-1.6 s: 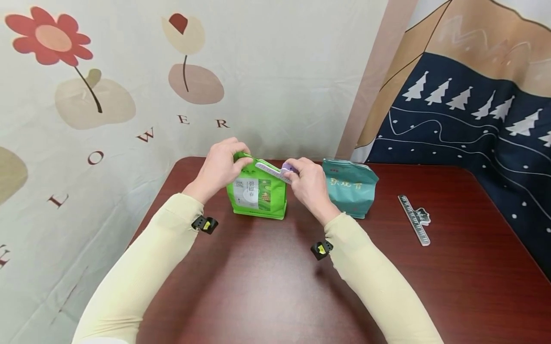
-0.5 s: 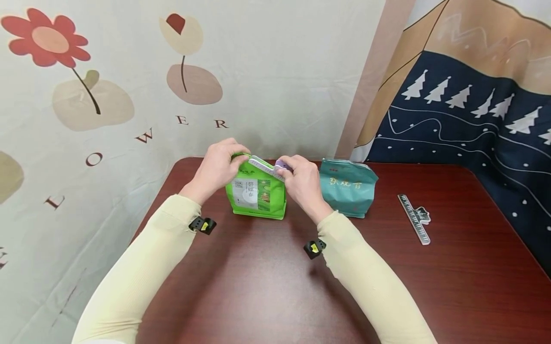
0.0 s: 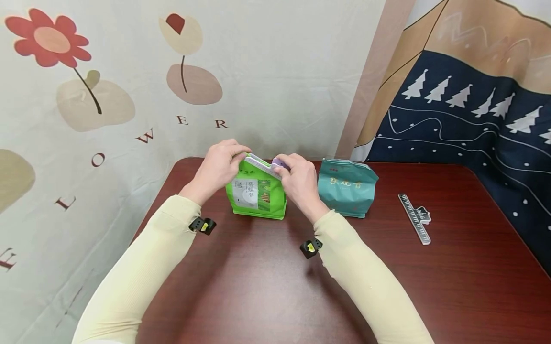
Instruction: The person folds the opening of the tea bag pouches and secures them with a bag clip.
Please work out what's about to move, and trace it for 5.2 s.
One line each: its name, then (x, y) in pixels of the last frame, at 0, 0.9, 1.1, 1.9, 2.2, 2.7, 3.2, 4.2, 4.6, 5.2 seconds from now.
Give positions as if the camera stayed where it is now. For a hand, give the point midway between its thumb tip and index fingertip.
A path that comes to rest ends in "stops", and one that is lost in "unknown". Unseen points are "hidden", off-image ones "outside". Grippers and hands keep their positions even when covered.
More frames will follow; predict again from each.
purple bag clip: (270, 168) (268, 166) (268, 165) (269, 165) (270, 167) (268, 167) (267, 167) (262, 166) (270, 165) (284, 160)
bright green tea pouch: (257, 192) (256, 190) (255, 189) (259, 191) (259, 192) (259, 193) (257, 193) (256, 192) (263, 191) (283, 187)
left hand: (240, 154) (232, 152) (231, 152) (231, 152) (230, 152) (231, 152) (231, 152) (227, 152) (228, 150) (234, 152)
right hand: (266, 164) (265, 164) (265, 164) (262, 162) (262, 162) (261, 162) (264, 162) (259, 161) (262, 163) (274, 172)

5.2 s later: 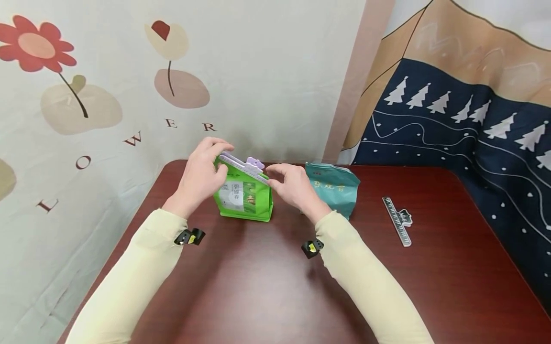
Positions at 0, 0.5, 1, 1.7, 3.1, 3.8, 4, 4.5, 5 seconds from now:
purple bag clip: (246, 167) (258, 161) stops
bright green tea pouch: (244, 194) (252, 183) stops
left hand: (218, 156) (230, 155) (242, 153) (272, 165) (301, 174) (318, 174) (321, 172) stops
right hand: (258, 176) (269, 182) (276, 183) (301, 183) (342, 179) (353, 177) (353, 177) (348, 178) (342, 178)

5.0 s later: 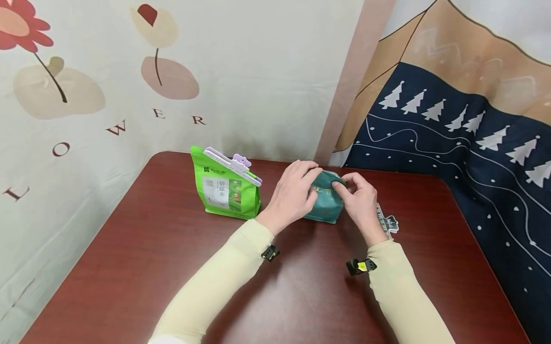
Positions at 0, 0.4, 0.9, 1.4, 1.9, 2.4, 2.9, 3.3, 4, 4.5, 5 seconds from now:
teal tea pouch: (323, 198) (323, 199) (327, 203) (327, 204) (325, 206) (325, 206) (324, 205) (325, 204) (326, 208) stops
left hand: (310, 179) (311, 178) (318, 178) (321, 179) (325, 182) (322, 181) (321, 181) (321, 179) (328, 183) stops

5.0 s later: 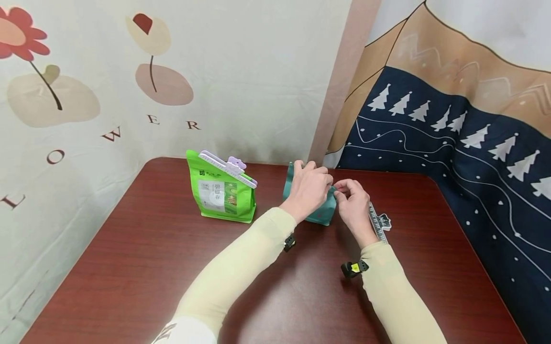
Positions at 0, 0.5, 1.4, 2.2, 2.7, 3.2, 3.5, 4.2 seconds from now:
left hand: (324, 184) (319, 183) (316, 182) (309, 181) stops
right hand: (329, 189) (329, 189) (323, 189) (327, 190) (338, 195) (352, 201) (359, 206) (374, 213)

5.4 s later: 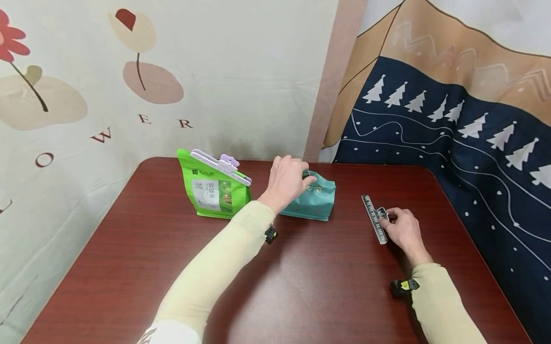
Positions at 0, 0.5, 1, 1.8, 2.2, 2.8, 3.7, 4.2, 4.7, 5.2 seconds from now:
black and white bag clip: (376, 219) (374, 218) (376, 219) (368, 212) (363, 206) (361, 205) (354, 196) (358, 195) stops
right hand: (378, 217) (377, 217) (374, 213) (371, 205) (369, 202) (365, 198) (359, 191) (355, 190) (353, 190) (350, 189)

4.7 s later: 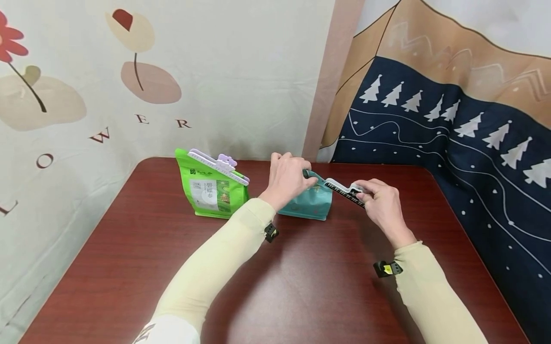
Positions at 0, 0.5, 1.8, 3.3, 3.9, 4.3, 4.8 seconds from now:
black and white bag clip: (349, 192) (346, 190) (339, 188) (329, 182) (327, 181) (323, 179) (321, 179)
left hand: (307, 174) (308, 174) (305, 174) (300, 171) (293, 167) stops
right hand: (350, 189) (347, 188) (341, 184) (331, 178) (330, 178) (326, 176) (326, 175)

